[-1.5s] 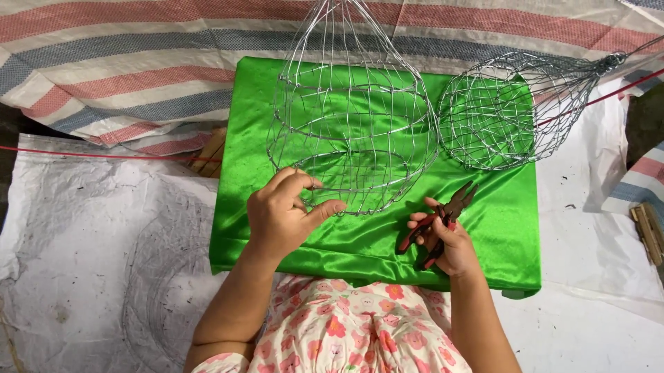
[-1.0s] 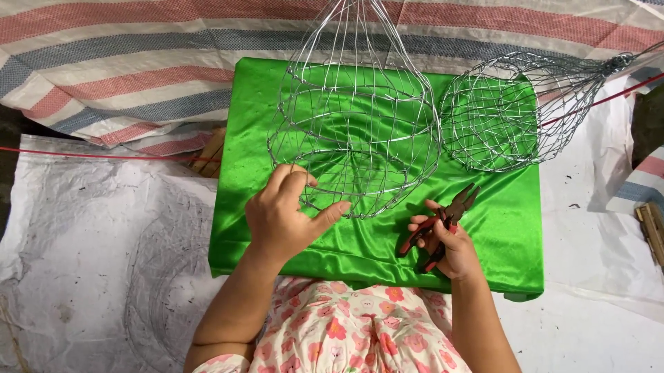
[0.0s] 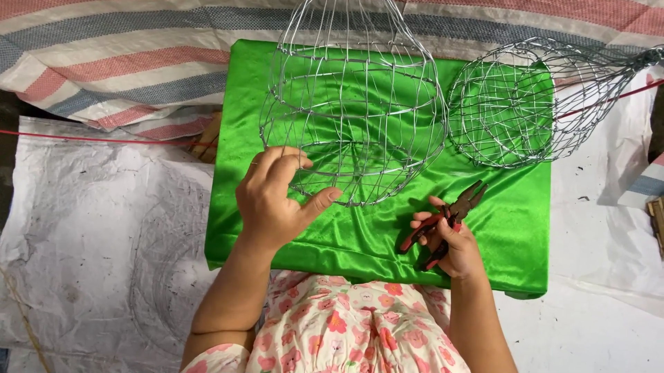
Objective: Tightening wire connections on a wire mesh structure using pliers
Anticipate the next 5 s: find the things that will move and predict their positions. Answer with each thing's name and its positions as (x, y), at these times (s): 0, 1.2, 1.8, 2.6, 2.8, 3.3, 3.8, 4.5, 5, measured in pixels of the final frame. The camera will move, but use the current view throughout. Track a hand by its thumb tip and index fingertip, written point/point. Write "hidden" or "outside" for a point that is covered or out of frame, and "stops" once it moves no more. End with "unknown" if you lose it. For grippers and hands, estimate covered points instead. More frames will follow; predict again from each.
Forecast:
large silver wire mesh cage with hook: (353, 109) (348, 106) (351, 104) (351, 99) (347, 94) (360, 100) (371, 107) (300, 111) (307, 118)
pliers with red and black handles: (450, 218) (452, 217) (453, 218) (450, 219) (448, 219) (447, 220) (421, 228) (401, 212) (410, 214)
left hand: (342, 192)/(311, 168) (341, 194)/(302, 139) (352, 194)/(312, 140) (354, 184)/(312, 129) (344, 175)/(304, 126) (358, 185)/(324, 134) (343, 185)/(324, 130) (234, 149)/(211, 115) (236, 149)/(233, 117)
right hand: (444, 219)/(435, 197) (447, 219)/(436, 197) (449, 220)/(438, 198) (446, 221)/(434, 198) (443, 221)/(432, 199) (440, 222)/(431, 199) (407, 233)/(403, 207) (397, 229)/(400, 200) (412, 218)/(440, 168)

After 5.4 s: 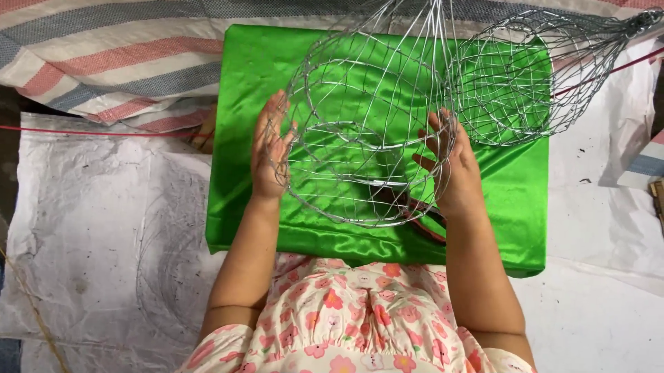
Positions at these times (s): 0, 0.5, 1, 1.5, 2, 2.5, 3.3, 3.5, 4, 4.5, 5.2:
large silver wire mesh cage with hook: (368, 119) (370, 110) (375, 98) (360, 114) (350, 132) (348, 127) (357, 132) (364, 140) (358, 140) (354, 143) (360, 143)
left hand: (279, 136)/(274, 95) (333, 192)/(272, 100) (376, 124)/(344, 60) (270, 163)/(263, 88) (249, 126)/(281, 103) (257, 118)/(280, 100) (261, 115)/(280, 96) (269, 123)/(285, 103) (267, 124)/(287, 105) (260, 124)/(284, 108) (257, 159)/(281, 100)
right hand: (460, 144)/(446, 112) (455, 123)/(441, 106) (436, 117)/(431, 105) (438, 139)/(440, 113) (424, 155)/(429, 123) (421, 153)/(417, 124) (433, 138)/(418, 127) (434, 141)/(423, 130) (421, 153)/(426, 134) (426, 178)/(429, 134) (438, 172)/(438, 125)

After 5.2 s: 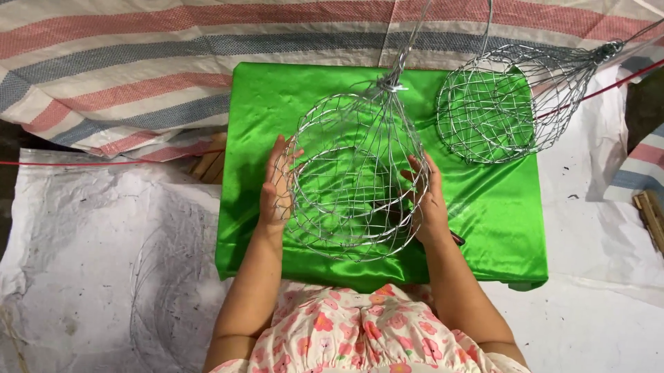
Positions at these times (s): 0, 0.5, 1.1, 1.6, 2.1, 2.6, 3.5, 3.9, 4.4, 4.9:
large silver wire mesh cage with hook: (355, 171) (361, 133) (349, 137) (351, 144) (342, 135) (338, 133) (338, 133) (357, 131) (372, 124) (383, 123)
pliers with red and black handles: (413, 219) (413, 219) (413, 219) (409, 243) (447, 249) (422, 248) (400, 215) (438, 198) (466, 208) (409, 230)
left hand: (263, 188)/(282, 136) (265, 144)/(273, 87) (355, 120)/(342, 70) (361, 124)/(342, 68) (374, 76)/(352, 47) (328, 109)/(329, 56) (271, 153)/(267, 122) (308, 141)/(306, 125) (351, 139)/(331, 139) (360, 140)/(330, 154)
right hand: (427, 194)/(423, 152) (433, 145)/(425, 132) (396, 219)/(426, 164) (408, 258)/(415, 233) (439, 263)/(427, 245) (430, 258)/(404, 244) (378, 234)/(379, 193) (411, 214)/(417, 172) (445, 216)/(438, 195) (397, 241)/(383, 217)

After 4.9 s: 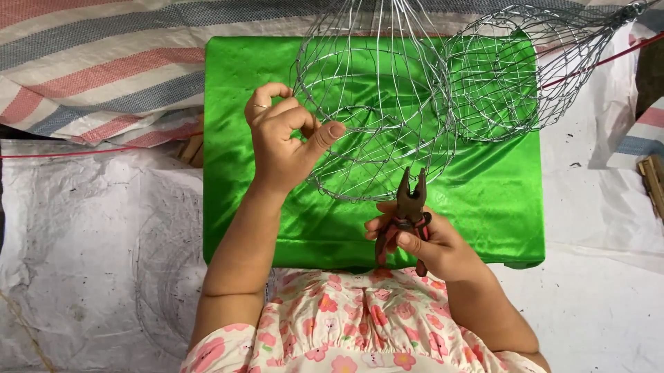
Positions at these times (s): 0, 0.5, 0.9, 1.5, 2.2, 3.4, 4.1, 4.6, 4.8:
large silver wire mesh cage with hook: (373, 109) (404, 111) (413, 115) (407, 115) (412, 121) (388, 102) (382, 99) (383, 102) (373, 102)
pliers with red and black handles: (409, 217) (452, 205) (461, 200) (460, 209) (459, 219) (426, 231) (406, 219) (410, 210) (405, 213)
left hand: (348, 126)/(316, 142) (393, 164)/(348, 172) (400, 164)/(358, 173) (391, 180)/(365, 174) (400, 187)/(370, 181) (335, 124)/(321, 141) (326, 118)/(320, 137) (330, 131)/(322, 151) (314, 137)/(316, 158)
right hand: (396, 232)/(381, 205) (432, 218)/(426, 216) (443, 209)/(439, 212) (457, 232)/(438, 215) (454, 248)/(435, 230) (417, 254)/(404, 237) (392, 239)/(384, 215) (394, 223)/(388, 209) (386, 224)/(385, 216)

